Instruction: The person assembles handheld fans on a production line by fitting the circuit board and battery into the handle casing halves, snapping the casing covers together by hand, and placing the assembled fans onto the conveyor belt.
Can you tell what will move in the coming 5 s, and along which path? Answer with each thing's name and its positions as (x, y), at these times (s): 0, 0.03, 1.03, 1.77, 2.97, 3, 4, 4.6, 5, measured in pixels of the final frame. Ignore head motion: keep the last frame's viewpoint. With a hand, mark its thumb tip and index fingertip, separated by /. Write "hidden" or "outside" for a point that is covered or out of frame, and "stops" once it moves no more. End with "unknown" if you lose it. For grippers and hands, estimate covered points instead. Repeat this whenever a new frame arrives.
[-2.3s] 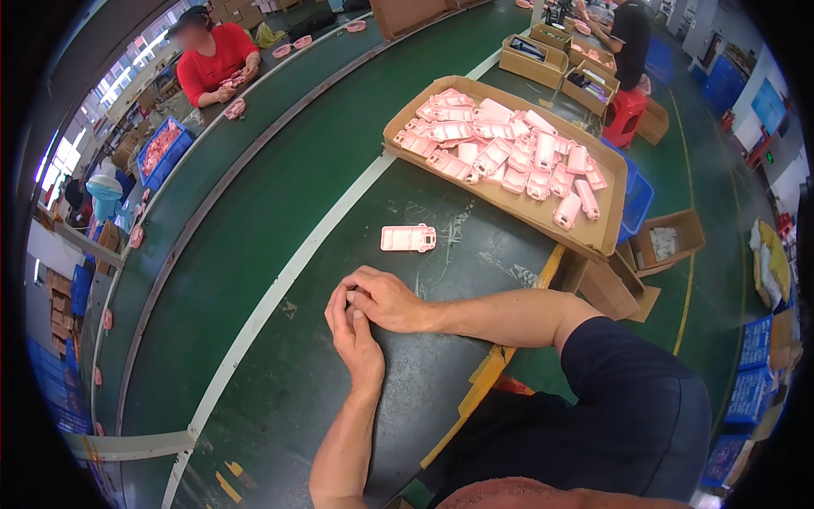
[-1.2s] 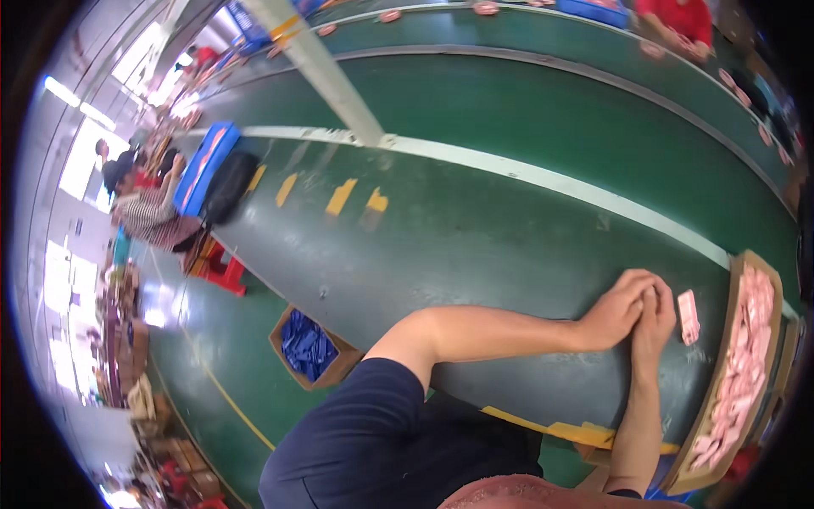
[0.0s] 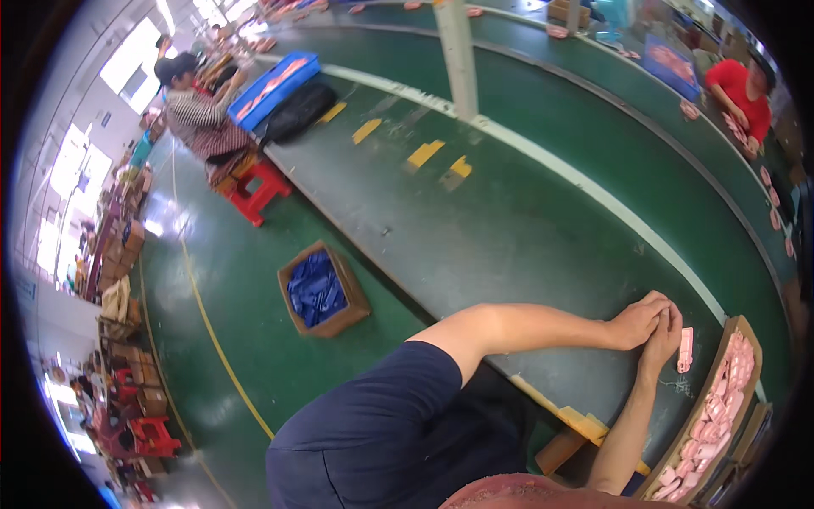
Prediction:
pink fan handle casing half: (686, 350) (686, 350) (686, 350) (686, 350) (686, 350) (686, 350) (687, 346) (675, 318) (660, 319)
left hand: (656, 317)/(668, 304) (657, 318)/(669, 304) (676, 325)/(675, 326) (677, 328)/(674, 330) (654, 326)/(659, 316) (652, 324)/(658, 312) (642, 315)/(651, 302) (611, 261)/(619, 252) (617, 269)/(622, 260)
right hand: (668, 309)/(667, 301) (669, 309)/(668, 302) (676, 307)/(674, 299) (675, 313)/(670, 306) (652, 320)/(654, 310) (651, 317)/(653, 308) (668, 327)/(679, 311) (664, 311)/(671, 309) (646, 318)/(668, 308)

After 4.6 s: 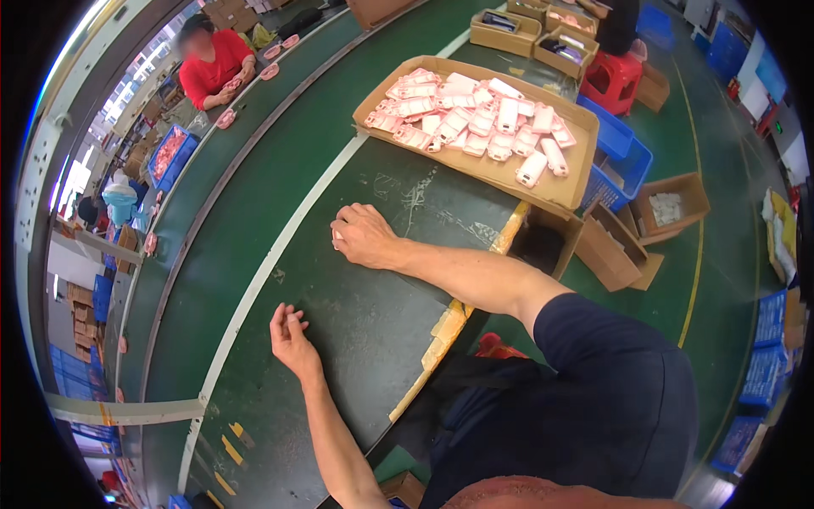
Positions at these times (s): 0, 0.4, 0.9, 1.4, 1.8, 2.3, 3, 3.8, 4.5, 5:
pink fan handle casing half: (340, 234) (342, 253) (295, 289) (292, 300) (280, 309) (268, 329) (279, 326) (282, 293) stops
left hand: (290, 316)/(284, 304) (298, 307)/(293, 297) (304, 308)/(282, 294) (315, 319)/(281, 304) (283, 326)/(266, 318) (257, 337)/(256, 329) (256, 333)/(268, 324) (226, 368)/(255, 310) (237, 351)/(256, 311) (268, 329)/(268, 311)
right hand: (337, 243)/(337, 233) (342, 268)/(331, 243) (280, 260)/(273, 262) (283, 274)/(275, 279) (278, 299)/(272, 284) (285, 329)/(268, 321) (288, 340)/(271, 316) (274, 300)/(273, 289) stops

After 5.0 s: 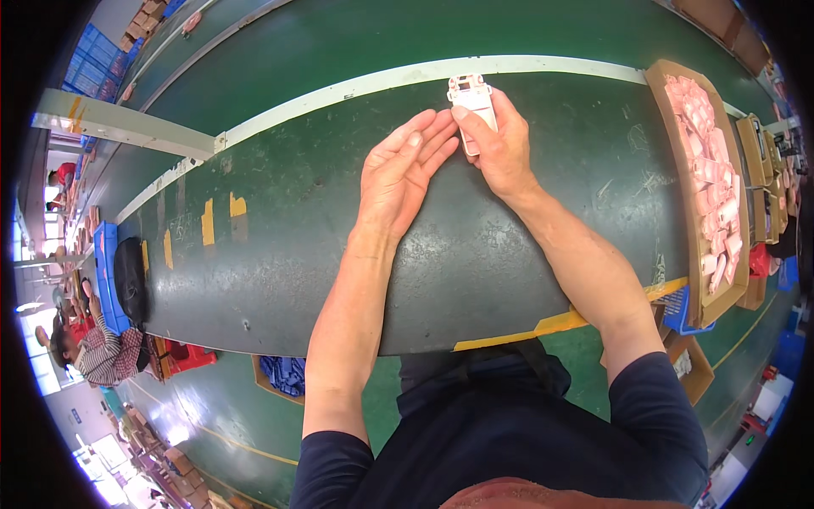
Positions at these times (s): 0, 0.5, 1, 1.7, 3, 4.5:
pink fan handle casing half: (473, 115) (472, 114) (447, 131) stops
right hand: (458, 107)/(459, 101) (457, 109)/(459, 102) (435, 139)/(435, 105) (426, 152)/(430, 109) (426, 152)/(428, 112) unknown

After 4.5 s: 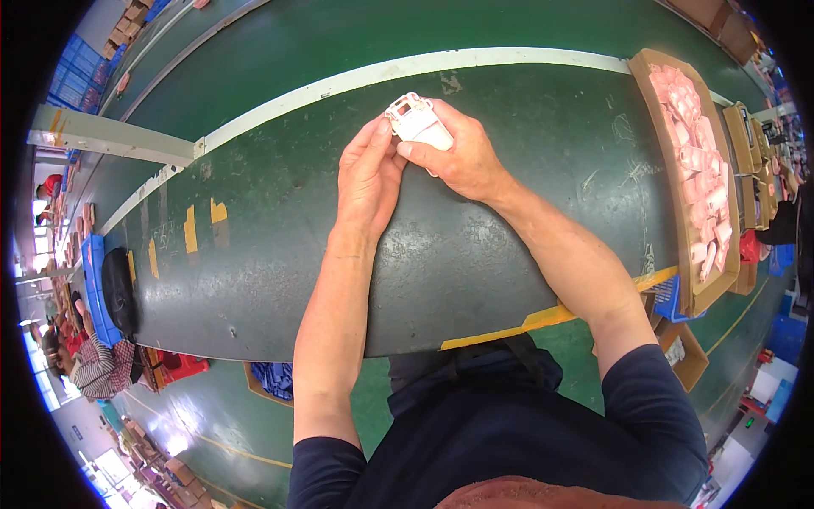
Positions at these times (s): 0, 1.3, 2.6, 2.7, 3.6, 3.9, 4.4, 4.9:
pink fan handle casing half: (421, 127) (412, 133) (409, 137) (410, 138) (408, 137) (408, 138) (408, 137) (415, 132)
left hand: (382, 123)/(400, 109) (401, 132)/(391, 109) (398, 133)/(389, 116) (398, 133)/(389, 116) (403, 133)/(389, 116) (404, 134)/(389, 116) (401, 133)/(390, 115) (374, 127)/(389, 112)

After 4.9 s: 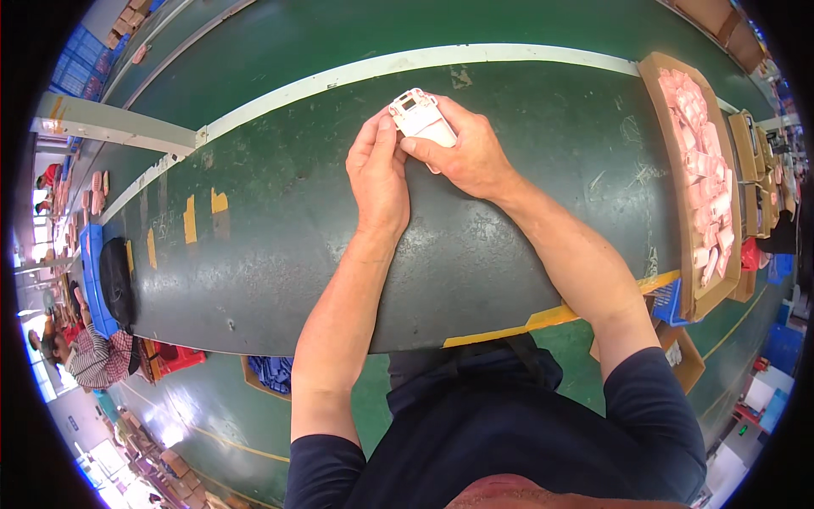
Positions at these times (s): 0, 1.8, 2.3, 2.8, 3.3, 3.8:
pink fan handle casing half: (424, 125) (425, 124) (425, 124) (426, 124) (417, 129) (406, 141)

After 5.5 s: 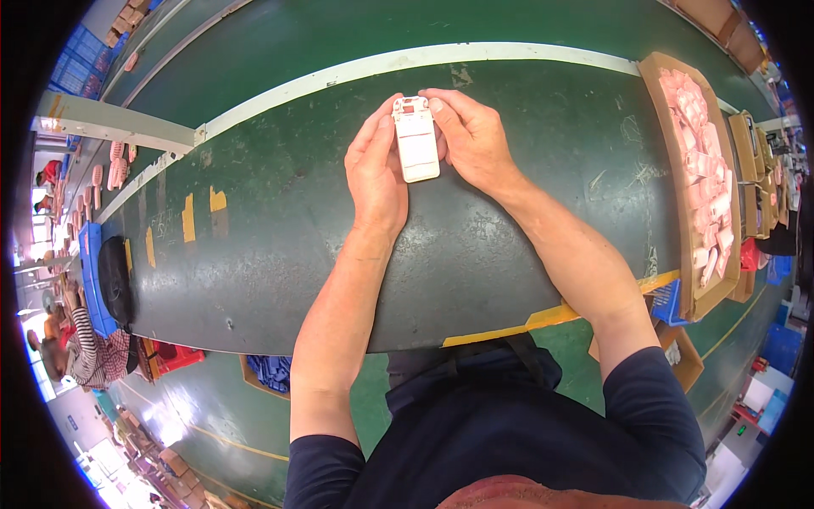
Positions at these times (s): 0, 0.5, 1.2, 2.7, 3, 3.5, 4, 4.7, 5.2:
left hand: (384, 118)/(398, 97) (384, 117)/(402, 99) (388, 114)/(407, 100) (386, 112)/(394, 98) (392, 113)/(396, 99) (385, 111)/(397, 99) (390, 112)/(398, 99) (398, 115)/(400, 99) (407, 116)/(399, 99)
right hand: (432, 102)/(420, 97) (433, 104)/(418, 98) (432, 107)/(418, 102) (419, 140)/(410, 100) (425, 138)/(411, 97) (432, 133)/(410, 98) (427, 134)/(406, 99) stops

